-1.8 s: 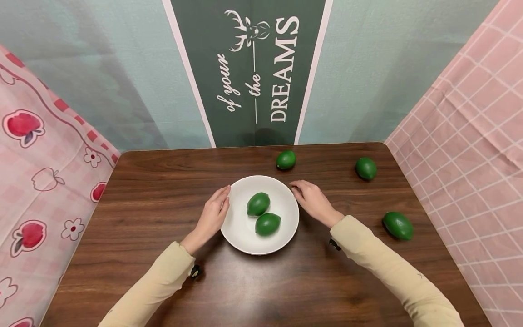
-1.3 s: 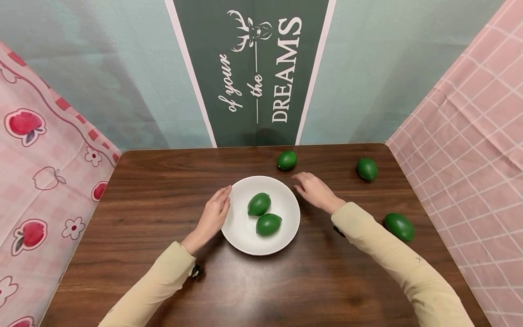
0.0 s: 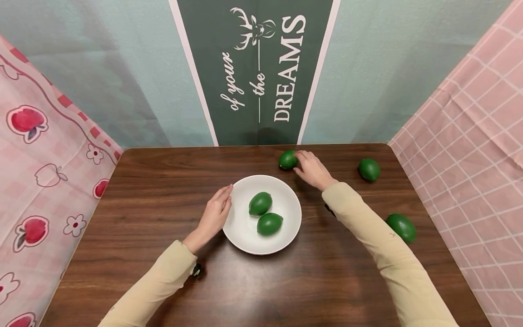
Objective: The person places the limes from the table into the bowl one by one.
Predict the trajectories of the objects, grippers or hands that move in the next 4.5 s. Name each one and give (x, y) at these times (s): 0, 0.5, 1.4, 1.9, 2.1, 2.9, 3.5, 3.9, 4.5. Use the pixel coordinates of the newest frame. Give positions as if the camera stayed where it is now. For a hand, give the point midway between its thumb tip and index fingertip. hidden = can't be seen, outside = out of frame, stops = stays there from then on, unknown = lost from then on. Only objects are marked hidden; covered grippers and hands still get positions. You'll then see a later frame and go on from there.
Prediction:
right hand: (300, 162) (299, 160) (292, 159) (290, 159) (290, 160) (289, 164) (293, 167) (296, 167) (296, 164)

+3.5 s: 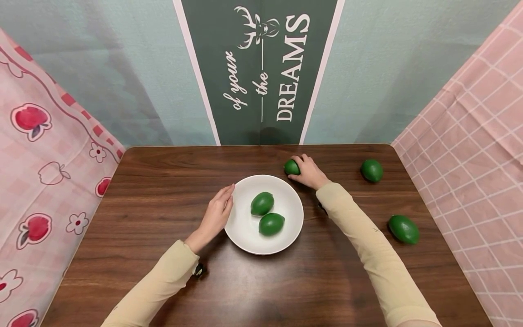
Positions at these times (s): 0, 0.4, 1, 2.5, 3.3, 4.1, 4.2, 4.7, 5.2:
green lime: (293, 168) (295, 167) (296, 165) (294, 168) (286, 177) (276, 185) (274, 187) (266, 194) (258, 204)
right hand: (295, 167) (298, 167) (298, 164) (294, 169) (287, 180) (276, 189) (274, 190) (265, 198) (258, 207)

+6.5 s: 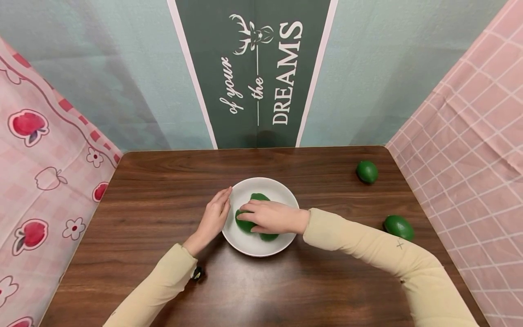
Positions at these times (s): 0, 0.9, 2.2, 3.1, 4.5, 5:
right hand: (250, 226) (269, 214) (303, 209) (325, 203) (362, 195) (374, 196)

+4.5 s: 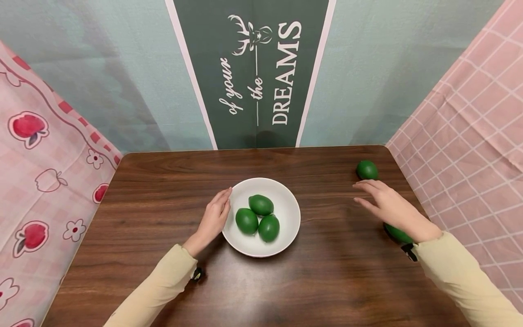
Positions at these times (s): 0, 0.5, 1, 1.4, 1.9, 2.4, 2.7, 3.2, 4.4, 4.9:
green lime: (398, 233) (398, 233) (398, 233) (398, 233) (398, 233) (398, 233) (396, 228) (396, 223) (379, 220) (374, 217)
right hand: (362, 195) (375, 195) (382, 199) (388, 203) (391, 209) (395, 214) (397, 217) (398, 221) (383, 216) (377, 214)

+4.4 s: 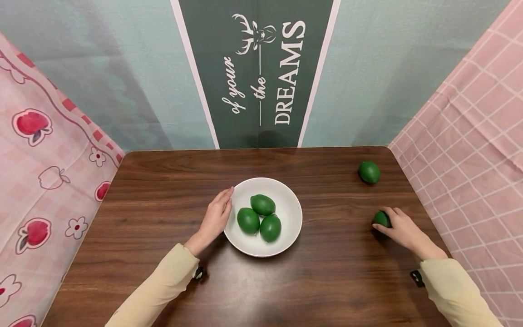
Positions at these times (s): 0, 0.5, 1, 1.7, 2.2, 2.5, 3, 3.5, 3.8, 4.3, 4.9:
green lime: (382, 222) (378, 219) (368, 215) (356, 212) (349, 209) (345, 207) (339, 203) (332, 200) (327, 197) (319, 196) (310, 195)
right hand: (385, 218) (379, 215) (370, 212) (356, 209) (348, 208) (344, 206) (337, 202) (330, 197) (325, 195) (317, 195) (308, 194)

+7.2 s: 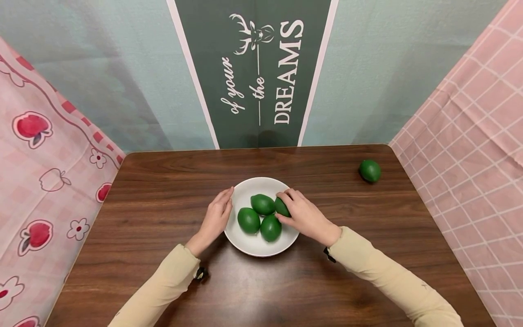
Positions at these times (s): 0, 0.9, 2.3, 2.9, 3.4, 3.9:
right hand: (282, 207) (292, 197) (331, 185) (342, 182) (352, 176) (360, 169)

